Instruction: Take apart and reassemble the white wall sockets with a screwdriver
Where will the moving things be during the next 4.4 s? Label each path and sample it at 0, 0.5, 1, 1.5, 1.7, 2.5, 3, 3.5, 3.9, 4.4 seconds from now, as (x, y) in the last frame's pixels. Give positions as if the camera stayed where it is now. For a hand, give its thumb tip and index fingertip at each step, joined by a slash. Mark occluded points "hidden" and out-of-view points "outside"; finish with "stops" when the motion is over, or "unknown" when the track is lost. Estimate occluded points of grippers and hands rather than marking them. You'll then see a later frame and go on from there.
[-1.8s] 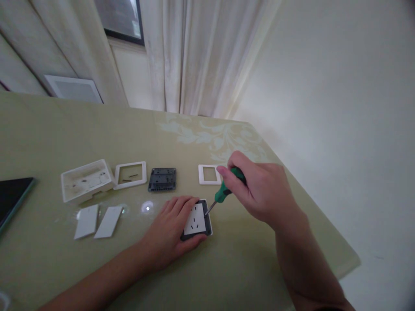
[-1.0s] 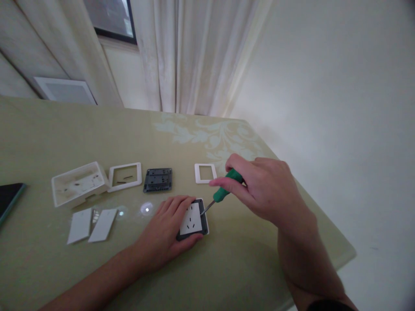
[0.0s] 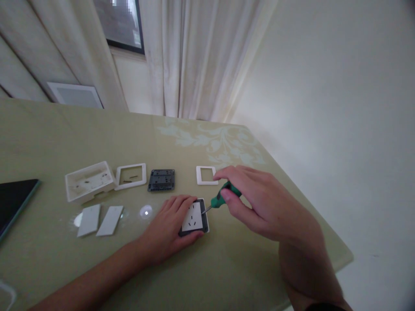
green-handled screwdriver: (220, 198) (220, 194) (221, 191) (220, 194) (218, 194) (219, 193) (223, 192) (218, 186) (222, 187) (216, 195)
white socket back box: (207, 221) (207, 221) (207, 221) (207, 221) (207, 221) (206, 221) (202, 234) (201, 236) (207, 224) (201, 229)
left hand: (199, 230)/(199, 200) (200, 230)/(199, 200) (199, 230)/(199, 200) (199, 230)/(199, 201) (199, 231)/(199, 201) (199, 231)/(199, 200) (208, 203)/(205, 211) (210, 205)/(207, 207) (194, 236)/(204, 203) (189, 239)/(202, 213)
right hand: (220, 190)/(218, 183) (214, 192)/(219, 186) (217, 183)/(222, 182) (220, 190)/(216, 186) (219, 190)/(217, 183) (221, 191)/(205, 183) (217, 196)/(197, 177) (200, 197)/(200, 172) (211, 190)/(214, 185) (203, 202)/(208, 191)

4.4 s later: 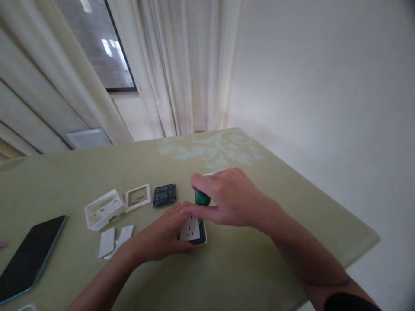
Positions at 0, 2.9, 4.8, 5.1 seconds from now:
green-handled screwdriver: (202, 198) (177, 213) (176, 214) (181, 214)
right hand: (189, 206)/(195, 196) (182, 218)/(173, 210) (180, 202)/(185, 205) (183, 201)/(186, 204)

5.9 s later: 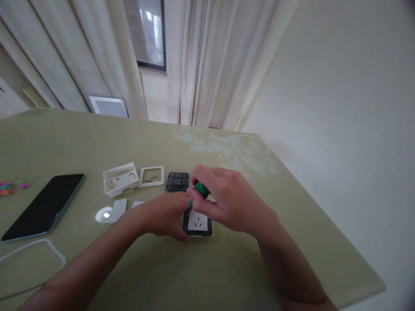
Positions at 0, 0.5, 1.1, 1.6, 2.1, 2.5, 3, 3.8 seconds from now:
green-handled screwdriver: (200, 191) (203, 188) (200, 195) (198, 201) (195, 201) (198, 208) (188, 211) (186, 212)
right hand: (190, 192)/(193, 191) (194, 185)/(200, 186) (196, 196)/(195, 192) (188, 203)/(194, 202) (189, 198)/(191, 199) (194, 204)/(193, 201) (184, 215)/(187, 208) (180, 217)/(180, 212)

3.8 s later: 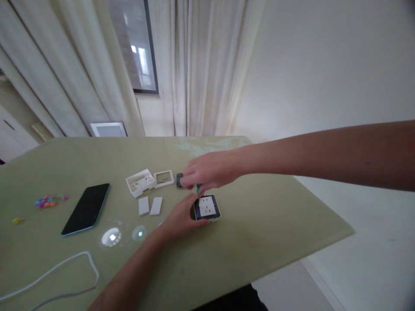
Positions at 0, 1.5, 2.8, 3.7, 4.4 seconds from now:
green-handled screwdriver: (198, 188) hidden (200, 179) (213, 168) (210, 169)
dark socket module with white face: (207, 207) (206, 218) (203, 216) (198, 213) (198, 213)
left hand: (208, 221)/(205, 198) (205, 221)/(203, 207) (201, 200)/(196, 205) (197, 224)/(196, 198) (195, 225)/(196, 198)
right hand: (195, 191)/(194, 190) (189, 200)/(188, 207) (188, 182)/(195, 177) (205, 167)/(207, 168) (203, 169)/(206, 170)

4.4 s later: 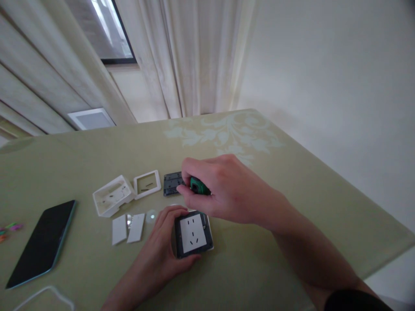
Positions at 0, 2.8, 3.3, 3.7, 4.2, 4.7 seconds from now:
green-handled screwdriver: (198, 187) (197, 204) (191, 198) (223, 164) (203, 180) (183, 194)
dark socket module with white face: (193, 233) (194, 238) (194, 232) (189, 226) (164, 210) (159, 208)
white socket back box: (209, 247) (208, 249) (208, 247) (191, 233) stops
left hand: (191, 247)/(189, 213) (196, 247)/(192, 211) (196, 247)/(191, 210) (194, 245)/(186, 207) (164, 217)/(169, 196) (145, 205)/(165, 201)
right hand: (186, 188)/(191, 189) (185, 209)/(186, 201) (188, 208)/(174, 195) (218, 158)/(217, 136) (191, 190)/(180, 184) (166, 210)/(167, 203)

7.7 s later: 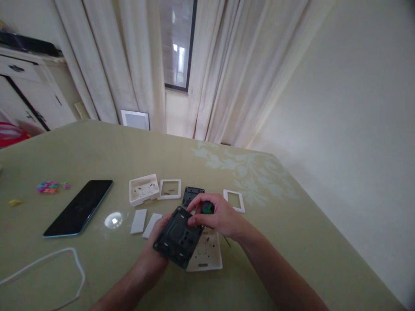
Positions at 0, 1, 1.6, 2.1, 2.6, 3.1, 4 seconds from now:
green-handled screwdriver: (208, 208) (229, 206) (229, 202) (225, 210) (227, 210) (240, 184) (226, 191)
dark socket module with white face: (179, 237) (217, 221) (210, 241) (193, 240) (210, 239) (226, 193) (215, 201)
white socket back box: (206, 252) (206, 252) (202, 261) (201, 234) (191, 250) (186, 232) (175, 217)
white square cover frame: (234, 200) hidden hidden (224, 215) (230, 239) stops
left hand: (182, 224)/(183, 215) (171, 185)/(172, 187) (204, 235)/(204, 209) (199, 252)/(198, 227) (211, 253)/(210, 223) (188, 246)/(192, 216) (197, 242)/(205, 234)
right hand: (184, 225)/(190, 213) (218, 211)/(214, 207) (224, 207)/(220, 203) (225, 224)/(222, 216) (208, 226)/(199, 211) (226, 187)/(226, 188) (217, 194)/(216, 193)

